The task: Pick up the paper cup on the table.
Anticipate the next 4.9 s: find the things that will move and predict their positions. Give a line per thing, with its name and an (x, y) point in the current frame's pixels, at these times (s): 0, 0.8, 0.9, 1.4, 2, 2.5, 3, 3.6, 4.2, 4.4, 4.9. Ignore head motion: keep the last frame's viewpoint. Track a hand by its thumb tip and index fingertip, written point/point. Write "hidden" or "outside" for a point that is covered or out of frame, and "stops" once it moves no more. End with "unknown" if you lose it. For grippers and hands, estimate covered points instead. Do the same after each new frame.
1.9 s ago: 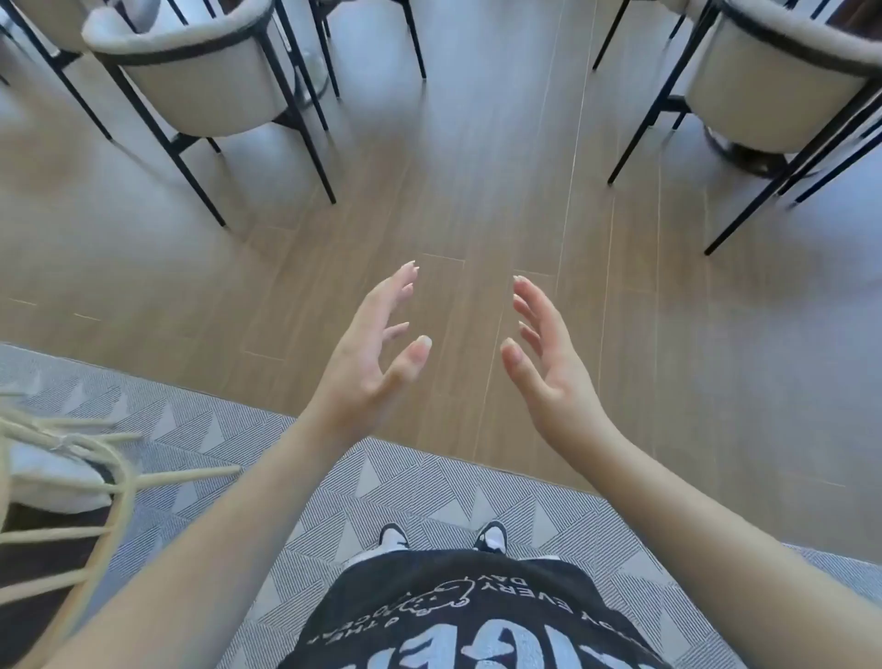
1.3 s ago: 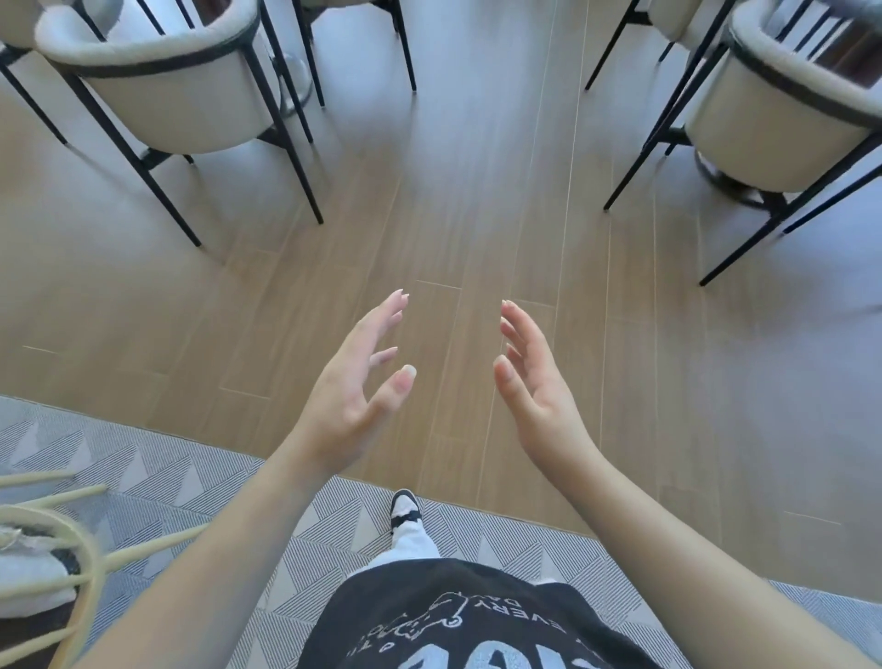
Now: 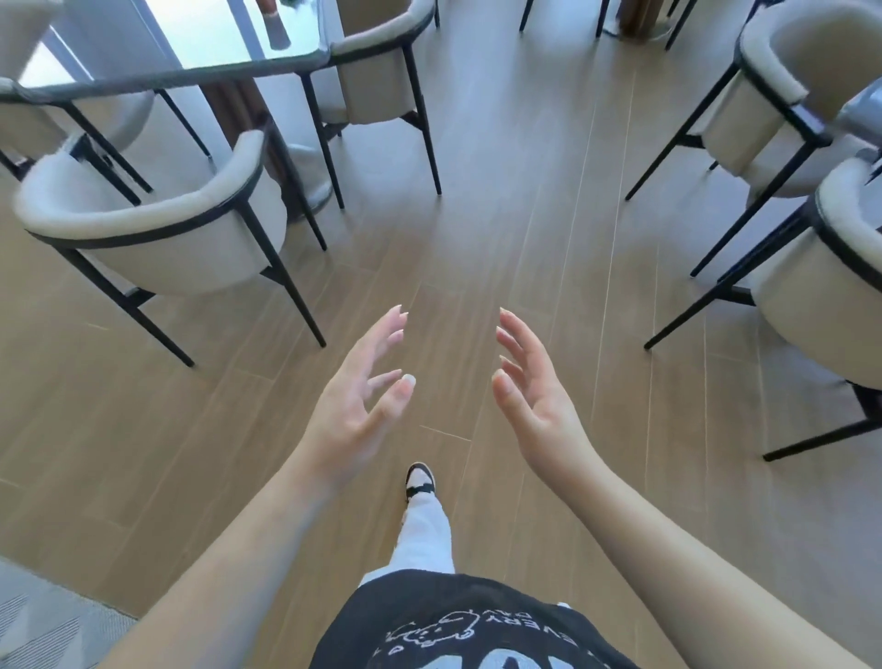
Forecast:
red paper cup: (267, 5) (267, 5) (267, 5) (267, 5) (267, 5) (267, 5) (267, 5) (267, 5) outside outside outside
left hand: (409, 374)/(399, 310) (374, 74)/(365, 57) (388, 54)/(377, 35) outside outside outside outside outside outside outside outside
right hand: (491, 369)/(499, 316) (439, 87)/(446, 85) (440, 67)/(445, 66) outside outside outside outside outside outside outside outside

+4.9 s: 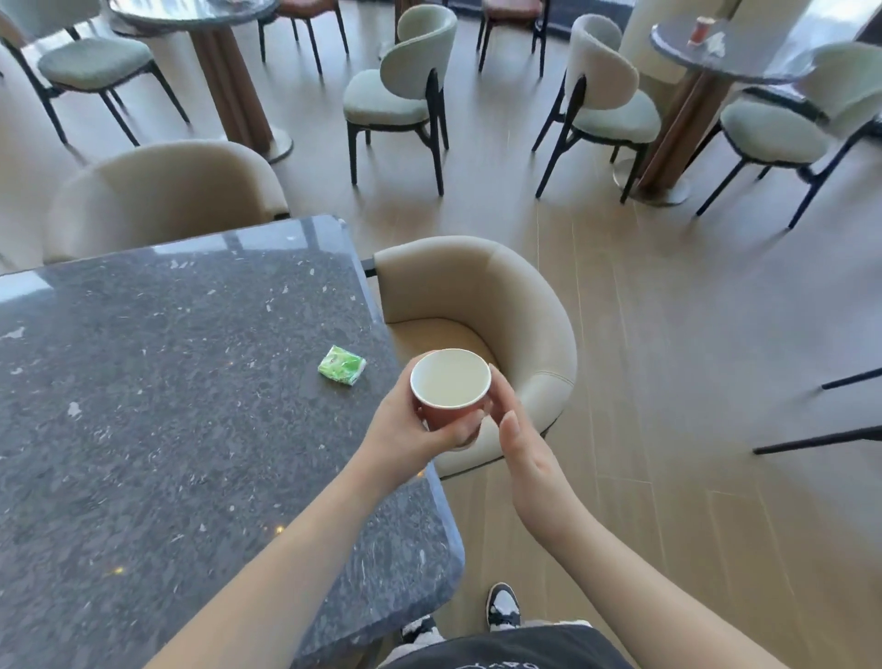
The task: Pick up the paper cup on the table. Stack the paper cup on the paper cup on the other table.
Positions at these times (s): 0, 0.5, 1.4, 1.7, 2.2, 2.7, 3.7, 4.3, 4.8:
red paper cup: (451, 392) (683, 396) outside outside outside outside (869, 55) (850, 21) outside
left hand: (480, 421)/(455, 359) (702, 434)/(705, 367) outside outside outside outside (877, 73)/(877, 40) (869, 26)/(847, 15) (841, 6)/outside
right hand: (496, 408)/(482, 368) (768, 436)/(713, 389) outside outside outside outside outside/(878, 93) outside/(870, 42) (874, 2)/(850, 14)

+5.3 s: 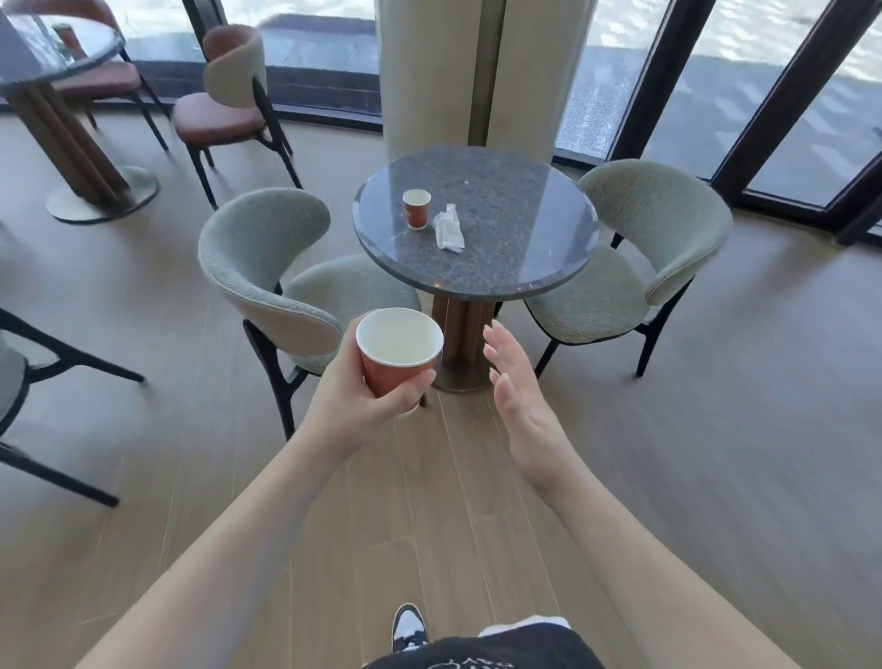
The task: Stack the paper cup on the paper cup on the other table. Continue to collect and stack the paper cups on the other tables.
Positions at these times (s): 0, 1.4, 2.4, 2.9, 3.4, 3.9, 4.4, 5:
red paper cup: (398, 355) (377, 130) (370, 133) (371, 136) (360, 126) (326, 53) outside outside
red paper cup: (416, 208) (416, 208) (402, 191) (381, 79) (363, 103) (323, 33) outside outside
left hand: (429, 377)/(397, 322) (395, 140)/(378, 115) (388, 137)/(363, 124) (390, 139)/(366, 125) (385, 127)/(361, 98) (344, 57)/(316, 22) outside outside
right hand: (491, 372)/(486, 329) (411, 149)/(414, 143) (393, 194)/(398, 175) (380, 72)/(371, 57) (356, 93)/(339, 82) (349, 45)/(330, 47) outside outside

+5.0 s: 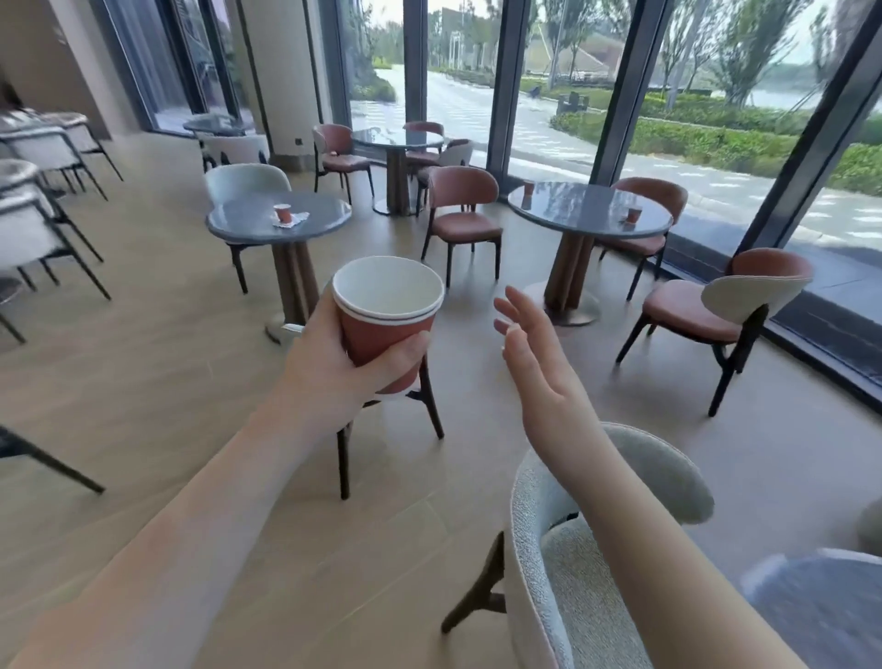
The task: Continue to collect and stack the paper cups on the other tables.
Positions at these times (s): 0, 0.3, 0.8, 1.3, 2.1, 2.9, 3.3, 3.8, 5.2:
red paper cup: (386, 337) (253, 321) (230, 282) (189, 254) (133, 208) (164, 187) (171, 174) (210, 166) (259, 170)
red paper cup: (387, 312) (255, 299) (231, 268) (189, 246) (135, 204) (167, 184) (175, 172) (212, 164) (262, 170)
left hand: (420, 341)/(386, 284) (276, 319)/(259, 281) (251, 273)/(230, 258) (205, 244)/(191, 241) (146, 206)/(137, 198) (170, 180)/(172, 185) (175, 169)/(178, 169) (215, 162)/(215, 162) (262, 169)/(265, 168)
right hand: (511, 331)/(506, 285) (374, 313)/(379, 279) (314, 258)/(316, 240) (258, 228)/(258, 210) (191, 201)/(197, 193) (212, 184)/(217, 178) (209, 174)/(220, 172) (247, 169)/(252, 166) (277, 197)/(292, 194)

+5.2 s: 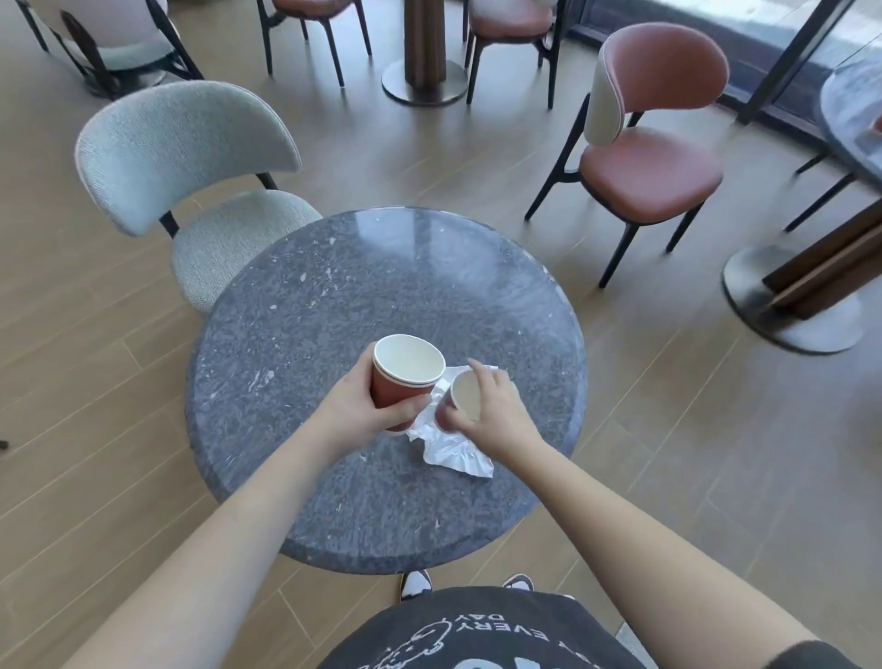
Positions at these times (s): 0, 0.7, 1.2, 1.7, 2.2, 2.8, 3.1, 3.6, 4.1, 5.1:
red paper cup: (401, 389) (452, 388) (505, 378) (622, 331) (842, 320) outside outside outside outside outside
red paper cup: (407, 372) (458, 378) (512, 367) (629, 309) (855, 299) outside outside outside outside outside
red paper cup: (460, 400) (486, 356) (520, 357) (637, 291) (879, 282) outside outside outside outside outside
left hand: (429, 403)/(407, 351) (481, 413)/(478, 357) (535, 398)/(529, 345) (663, 345)/(627, 294) outside/(854, 284) outside outside outside outside outside
right hand: (445, 404)/(469, 358) (474, 362)/(473, 311) (540, 332)/(511, 305) (813, 323)/(752, 287) outside outside outside outside outside outside

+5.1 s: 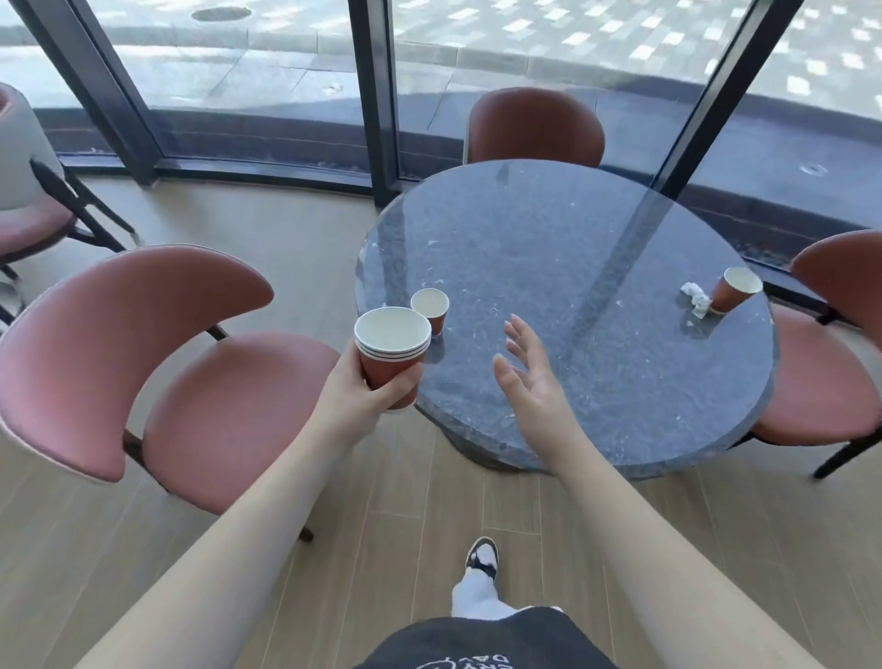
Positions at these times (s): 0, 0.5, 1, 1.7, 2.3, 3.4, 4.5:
red paper cup: (393, 370) (403, 296) (374, 281) (387, 276) (403, 257) (622, 283) (836, 319)
red paper cup: (393, 355) (403, 286) (375, 274) (391, 269) (407, 250) (632, 272) (846, 309)
red paper cup: (393, 341) (402, 275) (376, 264) (393, 262) (411, 244) (638, 265) (852, 301)
red paper cup: (430, 312) (430, 312) (426, 309) (419, 215) (418, 234) (645, 255) (858, 293)
left hand: (419, 371)/(395, 331) (427, 294)/(402, 272) (396, 282)/(377, 263) (409, 285)/(398, 254) (426, 266)/(422, 237) (644, 289)/(642, 262) (875, 325)/(852, 299)
right hand: (493, 357)/(507, 317) (448, 281)/(459, 253) (415, 326)/(425, 285) (412, 212)/(426, 184) (400, 227)/(409, 213) (726, 283)/(724, 291) outside

